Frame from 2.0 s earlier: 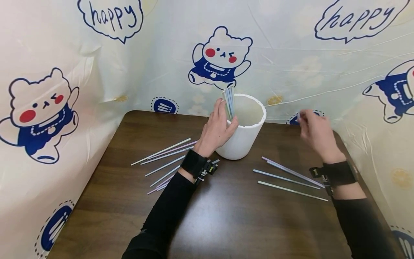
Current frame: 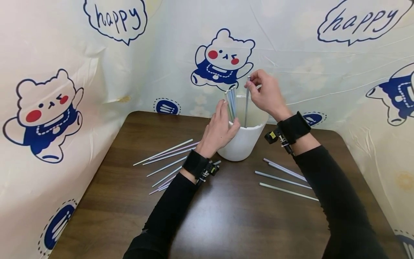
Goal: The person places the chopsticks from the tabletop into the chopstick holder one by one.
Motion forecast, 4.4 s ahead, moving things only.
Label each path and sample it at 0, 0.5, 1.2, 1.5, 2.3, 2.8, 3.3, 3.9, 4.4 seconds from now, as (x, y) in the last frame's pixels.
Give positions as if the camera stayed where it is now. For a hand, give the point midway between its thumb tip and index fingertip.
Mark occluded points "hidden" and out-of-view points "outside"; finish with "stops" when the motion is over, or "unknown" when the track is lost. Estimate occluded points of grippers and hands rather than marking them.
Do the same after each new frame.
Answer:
blue chopstick: (246, 106) (239, 108) (237, 104) stops
purple chopstick: (290, 171) (290, 171) (290, 171) (290, 171) (288, 171) (298, 154) (316, 123) (313, 61) (264, 79)
right hand: (248, 80) (239, 90) (265, 90) (274, 115) (266, 160) (278, 137) (318, 84) outside (278, 41)

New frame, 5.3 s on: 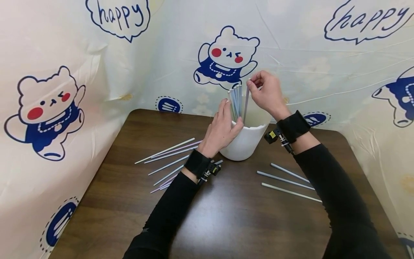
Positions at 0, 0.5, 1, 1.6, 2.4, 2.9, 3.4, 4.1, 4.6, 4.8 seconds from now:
blue chopstick: (294, 175) (294, 175) (294, 175) (294, 175) (276, 157) (291, 130) (316, 110) (275, 70) (250, 97) (247, 101)
right hand: (249, 81) (244, 88) (248, 88) (280, 140) (278, 159) (292, 130) (318, 72) (289, 27) (254, 69) (249, 77)

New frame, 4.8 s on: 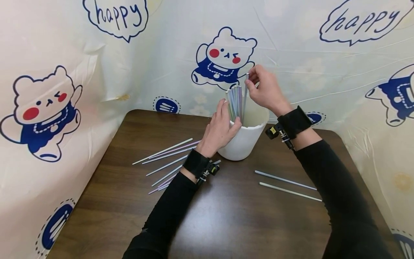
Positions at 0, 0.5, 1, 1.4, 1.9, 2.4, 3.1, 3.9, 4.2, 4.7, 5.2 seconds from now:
blue chopstick: (288, 181) (288, 181) (288, 181) (288, 181) (262, 172) (261, 171) (306, 110) (287, 82) (277, 69) (258, 87) (251, 99)
right hand: (247, 77) (243, 89) (250, 87) (276, 108) (262, 171) (264, 172) (306, 111) unknown

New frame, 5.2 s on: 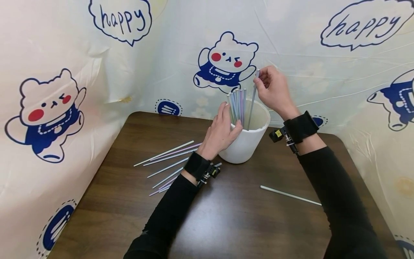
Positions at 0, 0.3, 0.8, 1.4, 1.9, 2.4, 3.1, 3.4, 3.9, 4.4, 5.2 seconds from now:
blue chopstick: (252, 102) (250, 105) (248, 108) (247, 109) (246, 108) (246, 108) (246, 108) (246, 108) (246, 108) (246, 108) hidden
pale green chopstick: (294, 196) (294, 196) (294, 196) (294, 196) (294, 196) (287, 193) (262, 178) (267, 162) (291, 151) (299, 103) (271, 72)
right hand: (256, 77) (253, 85) (249, 93) (251, 91) (280, 115) (263, 183) (265, 181) (269, 165) (288, 133) (316, 72) (283, 42)

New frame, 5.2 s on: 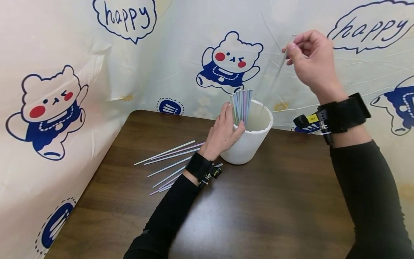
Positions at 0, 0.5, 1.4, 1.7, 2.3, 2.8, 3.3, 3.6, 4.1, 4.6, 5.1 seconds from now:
pale green chopstick: (278, 73) (258, 95) (251, 110) (251, 109) hidden hidden hidden hidden hidden hidden hidden
blue chopstick: hidden hidden hidden hidden hidden (208, 180) (220, 171) (221, 171) (220, 169) (220, 158) (218, 141)
left hand: (237, 112) (237, 113) (237, 113) (237, 113) (237, 111) (223, 138) (216, 175) (216, 174) (216, 172) (215, 160) (214, 142)
right hand: (290, 43) (264, 70) (255, 96) (260, 101) (256, 109) stops

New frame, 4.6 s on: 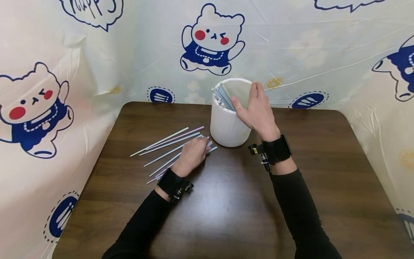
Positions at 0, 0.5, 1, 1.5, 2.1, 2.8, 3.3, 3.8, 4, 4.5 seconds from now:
blue chopstick: (208, 145) (200, 128) (195, 105) (187, 101) (192, 83) (206, 61) (222, 39) (229, 48) (228, 51) (226, 63)
left hand: (206, 147) (200, 129) (197, 107) (197, 84) (206, 52) (223, 19) outside (246, 11) (242, 17) (233, 34)

